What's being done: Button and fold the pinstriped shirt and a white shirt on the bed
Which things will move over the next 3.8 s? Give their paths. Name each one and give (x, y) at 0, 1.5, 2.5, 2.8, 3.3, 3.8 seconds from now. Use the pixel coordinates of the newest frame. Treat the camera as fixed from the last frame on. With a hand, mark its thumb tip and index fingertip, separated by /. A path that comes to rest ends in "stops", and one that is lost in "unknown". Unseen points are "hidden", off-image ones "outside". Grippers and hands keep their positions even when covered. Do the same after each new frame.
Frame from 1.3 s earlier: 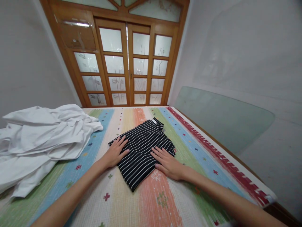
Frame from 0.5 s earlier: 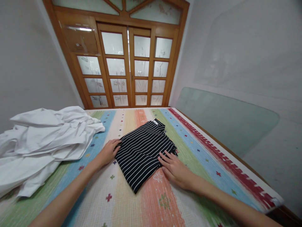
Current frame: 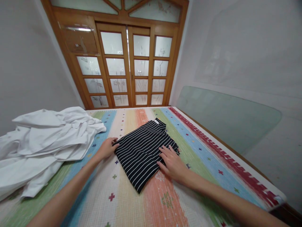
black pinstriped shirt: (144, 151) (149, 147) (159, 140) (171, 135) (171, 134) (183, 128)
left hand: (119, 144)/(119, 141) (131, 164)/(132, 161) (127, 161)/(126, 165) stops
right hand: (157, 163)/(157, 157) (167, 157)/(167, 159) (148, 135)/(153, 130) (159, 130)/(162, 126) (148, 136)/(152, 130) (163, 128)/(166, 123)

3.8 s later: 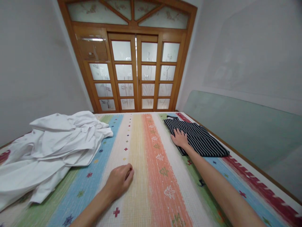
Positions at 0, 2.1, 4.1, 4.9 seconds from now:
black pinstriped shirt: (195, 137) (204, 155) stops
white button-up shirt: hidden (96, 145) (127, 184) (135, 159)
left hand: (133, 171)/(132, 174) (152, 157)/(154, 159) (135, 155)/(138, 147) (111, 131)/(113, 128)

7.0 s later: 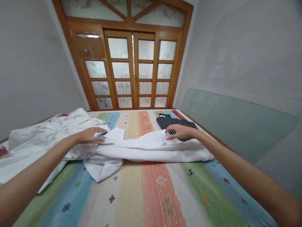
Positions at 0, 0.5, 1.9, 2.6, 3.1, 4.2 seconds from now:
white button-up shirt: (139, 149) (137, 151) (137, 152) (138, 148) (138, 147) (140, 142)
left hand: (105, 140)/(107, 133) (108, 148)/(109, 145) (118, 150)/(119, 146) (117, 138)/(115, 140) (110, 131)/(110, 131) unknown
right hand: (167, 139)/(165, 135) (154, 144)/(153, 144) (154, 150)/(151, 144) (160, 135)/(160, 134) (160, 132)/(162, 133) (166, 116)/(167, 115)

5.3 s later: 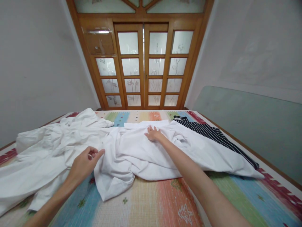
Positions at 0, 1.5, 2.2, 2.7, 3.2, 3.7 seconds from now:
left hand: (104, 150)/(97, 153) (45, 108)/(54, 104) (105, 152)/(105, 145) (113, 146)/(110, 147) (106, 117)/(105, 117) (103, 153)/(108, 147)
right hand: (145, 133)/(148, 128) (140, 139)/(140, 133) unknown

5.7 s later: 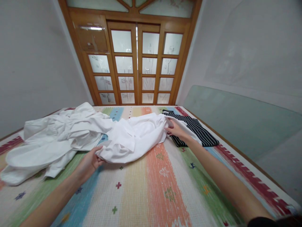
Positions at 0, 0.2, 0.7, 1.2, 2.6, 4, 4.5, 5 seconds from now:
white button-up shirt: (137, 136) (138, 137) (134, 136) (147, 166) (152, 165) (147, 157) (147, 157) (147, 152)
left hand: (104, 148)/(107, 146) (114, 161)/(114, 148) (97, 157)/(91, 148) (91, 188)/(100, 172) (113, 136)/(113, 135) (116, 135)/(110, 125) (112, 131)/(107, 122) (107, 129)/(101, 121)

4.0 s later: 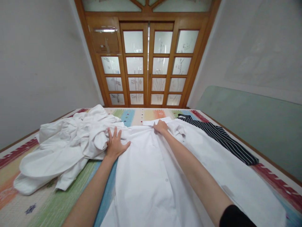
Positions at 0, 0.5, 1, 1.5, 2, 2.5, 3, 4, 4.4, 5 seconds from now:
white button-up shirt: (163, 170) (163, 170) (164, 164) (163, 165) (163, 166) (165, 165) (165, 166) (166, 162) (166, 162) (168, 175)
left hand: (129, 142)/(123, 130) (126, 137)/(120, 127) (119, 134)/(114, 125) (120, 137)/(118, 131) (120, 137)/(119, 135) (119, 137)/(119, 134) (115, 136)/(119, 134) (126, 139)/(125, 141) (125, 139)/(125, 139) (125, 139)/(124, 138)
right hand: (154, 123)/(157, 124) (147, 122)/(149, 121) (152, 120)/(152, 120) (140, 127)/(142, 125) (136, 131)/(135, 126) (130, 130)/(132, 125) (135, 130)/(134, 130) (133, 127)/(132, 124) (133, 125)/(135, 122) (134, 144)/(134, 136)

